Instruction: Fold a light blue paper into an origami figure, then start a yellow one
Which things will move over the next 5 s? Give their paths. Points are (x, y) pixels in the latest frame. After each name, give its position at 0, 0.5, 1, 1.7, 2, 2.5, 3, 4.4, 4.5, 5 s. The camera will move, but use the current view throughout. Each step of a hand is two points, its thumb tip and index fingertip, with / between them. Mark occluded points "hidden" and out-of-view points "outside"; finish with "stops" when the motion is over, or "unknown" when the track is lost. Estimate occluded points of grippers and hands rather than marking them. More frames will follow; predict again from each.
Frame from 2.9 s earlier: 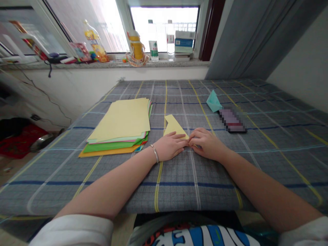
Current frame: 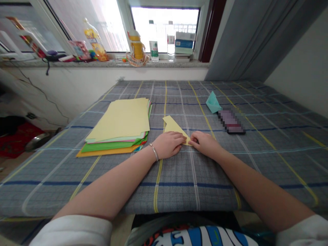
folded yellow origami paper: (175, 129) (176, 130) (173, 127) (186, 148) (189, 152) (185, 141) (178, 135) (175, 131) (175, 132) (173, 129)
left hand: (181, 146)/(186, 144) (179, 143)/(182, 138) (173, 131)/(163, 116) (181, 149)/(188, 147) (185, 159)/(196, 149) (187, 151)/(190, 138) (182, 142)/(183, 131) (181, 142)/(187, 138) (181, 142)/(186, 139) (181, 140)/(185, 141)
right hand: (190, 142)/(193, 143) (186, 144)/(192, 140) (189, 143)/(194, 143) (192, 134)/(189, 133) (191, 134)/(184, 131) (192, 134)/(186, 130) (193, 151)/(186, 136) (199, 146)/(190, 138) (197, 145)/(188, 139) (190, 140)/(190, 140)

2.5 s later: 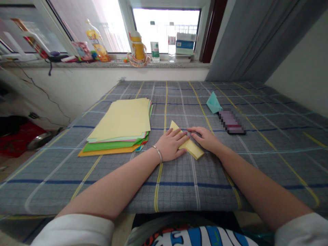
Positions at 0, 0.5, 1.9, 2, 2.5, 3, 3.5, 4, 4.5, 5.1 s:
folded yellow origami paper: (186, 141) (179, 135) (176, 132) (176, 132) (174, 129) stops
left hand: (187, 151)/(191, 138) (182, 142)/(183, 131) (182, 142)/(187, 138) (181, 142)/(187, 139) (181, 140)/(185, 141) (182, 140)/(185, 141) (182, 141)/(189, 140) (183, 142)/(191, 140) (183, 142)/(189, 139) (182, 143)/(188, 145)
right hand: (192, 134)/(187, 130) (193, 151)/(187, 136) (199, 147)/(190, 138) (198, 145)/(189, 139) (190, 140)/(191, 140) (191, 140)/(191, 140) (191, 136)/(188, 127) (193, 135)/(191, 131) (198, 140)/(193, 132) (196, 134)/(195, 137)

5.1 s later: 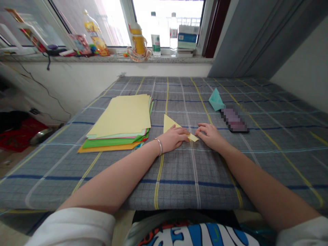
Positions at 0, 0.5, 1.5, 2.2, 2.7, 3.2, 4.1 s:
folded yellow origami paper: (175, 126) (175, 127) (176, 126) (172, 120) (178, 118) (189, 125) (190, 125)
left hand: (183, 140)/(188, 143) (182, 140)/(188, 142) (180, 138)/(183, 141) (179, 132)/(184, 122) (179, 128)/(180, 129) (179, 132)/(185, 126) (181, 146)/(187, 133)
right hand: (197, 132)/(196, 135) (192, 136)/(195, 136) (193, 138)/(196, 137) (190, 137)/(194, 137) (195, 137)/(191, 139) (188, 142)/(187, 145) (185, 142)/(186, 143)

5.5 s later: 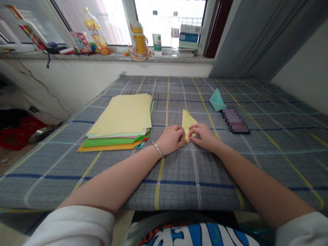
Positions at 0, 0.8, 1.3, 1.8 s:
left hand: (187, 142)/(183, 139) (186, 139)/(182, 140) (186, 142)/(188, 144) (179, 144)/(186, 148)

